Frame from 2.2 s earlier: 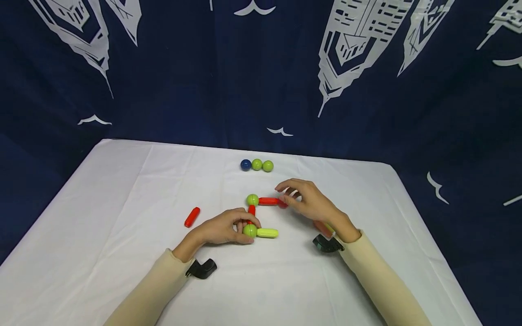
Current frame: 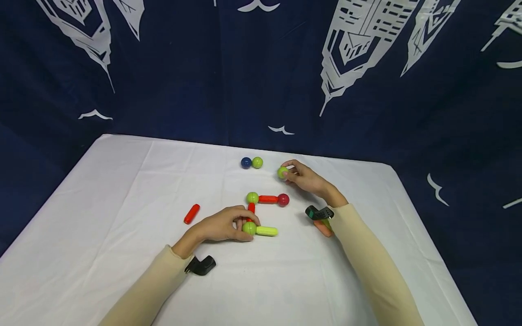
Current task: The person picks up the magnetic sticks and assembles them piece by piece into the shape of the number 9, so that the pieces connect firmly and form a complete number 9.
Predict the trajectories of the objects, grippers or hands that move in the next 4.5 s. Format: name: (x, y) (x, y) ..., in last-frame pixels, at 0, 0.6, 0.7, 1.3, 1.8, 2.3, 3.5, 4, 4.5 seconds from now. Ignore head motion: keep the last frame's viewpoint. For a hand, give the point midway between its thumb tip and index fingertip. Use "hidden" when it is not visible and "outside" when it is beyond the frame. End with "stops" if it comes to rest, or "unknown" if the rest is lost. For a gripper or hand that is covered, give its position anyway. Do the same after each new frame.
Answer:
green magnetic ball: (283, 172) (291, 194) (292, 200) (289, 221) (284, 228) stops
yellow-green magnetic stick: (328, 225) (328, 225) (328, 225) hidden hidden hidden (326, 220) (320, 213) (301, 205)
right hand: (288, 171) (297, 193) (296, 199) (292, 222) (289, 230) (295, 226) (328, 217) (323, 209) (305, 201)

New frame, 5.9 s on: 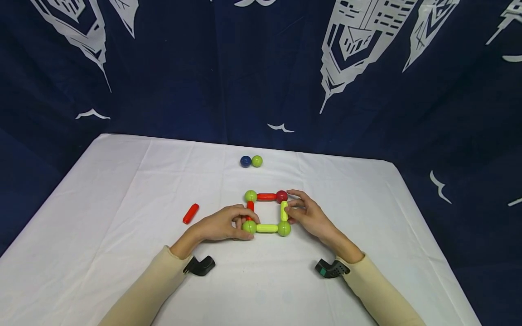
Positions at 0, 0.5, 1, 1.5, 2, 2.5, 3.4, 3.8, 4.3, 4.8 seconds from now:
pink magnetic stick: (323, 226) (323, 226) (323, 226) (323, 226) (323, 226) (323, 226) (322, 226) (319, 224) (313, 224) (296, 234)
left hand: (261, 231) (262, 230) (262, 225) (262, 220) stops
right hand: (292, 201) (290, 201) (289, 202) (289, 204) (309, 199) (324, 222) (323, 228) (322, 227) (316, 227) (299, 236)

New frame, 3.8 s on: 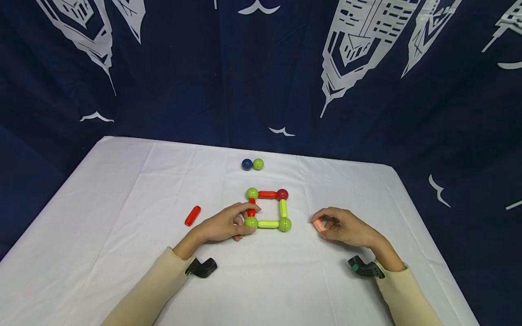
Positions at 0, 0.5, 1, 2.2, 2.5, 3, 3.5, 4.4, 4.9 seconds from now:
pink magnetic stick: (320, 226) (314, 226) (297, 236) (289, 241) stops
left hand: (263, 221) (263, 221) (263, 221) (263, 220) (264, 221) (264, 221) (253, 201) (256, 164) (257, 173)
right hand: (322, 229) (316, 229) (300, 238) (294, 228) (292, 229) (290, 228) stops

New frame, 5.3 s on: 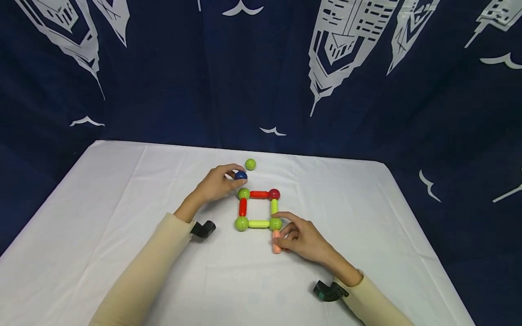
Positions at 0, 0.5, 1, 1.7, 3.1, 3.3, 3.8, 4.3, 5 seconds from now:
blue magnetic ball: (241, 177) (263, 246) (274, 265) (276, 267) (277, 260) stops
left hand: (252, 179) (274, 249) (287, 264) (289, 266) (286, 261) (286, 261) (282, 257) (250, 232) (197, 218)

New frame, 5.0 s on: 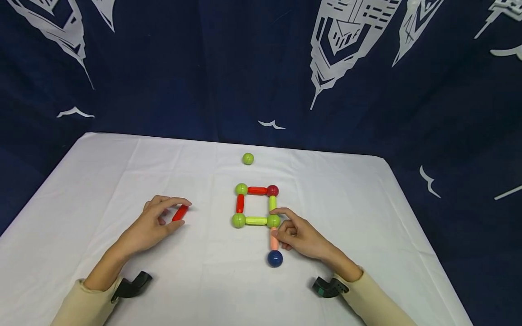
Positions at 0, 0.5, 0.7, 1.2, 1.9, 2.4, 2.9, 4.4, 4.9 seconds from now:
red magnetic stick: (180, 214) (179, 214) (179, 214) (183, 217) (222, 241) (250, 255) (254, 258) stops
left hand: (193, 216) (190, 216) (188, 216) (192, 222) (231, 246) (258, 261) (260, 260) (258, 245) (246, 175)

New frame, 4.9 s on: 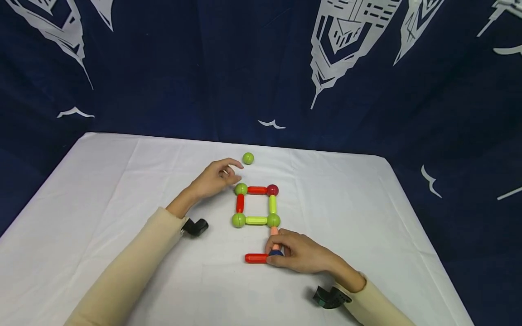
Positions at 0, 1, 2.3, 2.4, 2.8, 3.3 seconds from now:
green magnetic ball: (273, 221) (273, 221) (273, 221) (273, 221) (273, 218) (273, 209)
yellow-green magnetic stick: (272, 205) (272, 205) (272, 205) (272, 205) (272, 202) (272, 194)
pink magnetic stick: (274, 238) (274, 238) (274, 238) (274, 238) (274, 238) (274, 227)
red magnetic stick: (256, 258) (256, 258) (256, 258) (256, 258) (255, 255) (256, 244)
green magnetic ball: (248, 158) (248, 161) (234, 256) (236, 257) (235, 254) (237, 243)
red and green magnetic stick-and-ball assembly: (256, 206) (256, 206) (256, 206) (256, 206) (256, 203) (256, 195)
left hand: (246, 175) (254, 162) (242, 259) (243, 260) (242, 229) (243, 214)
right hand: (273, 261) (274, 261) (272, 259) (272, 258) (270, 246) (270, 235)

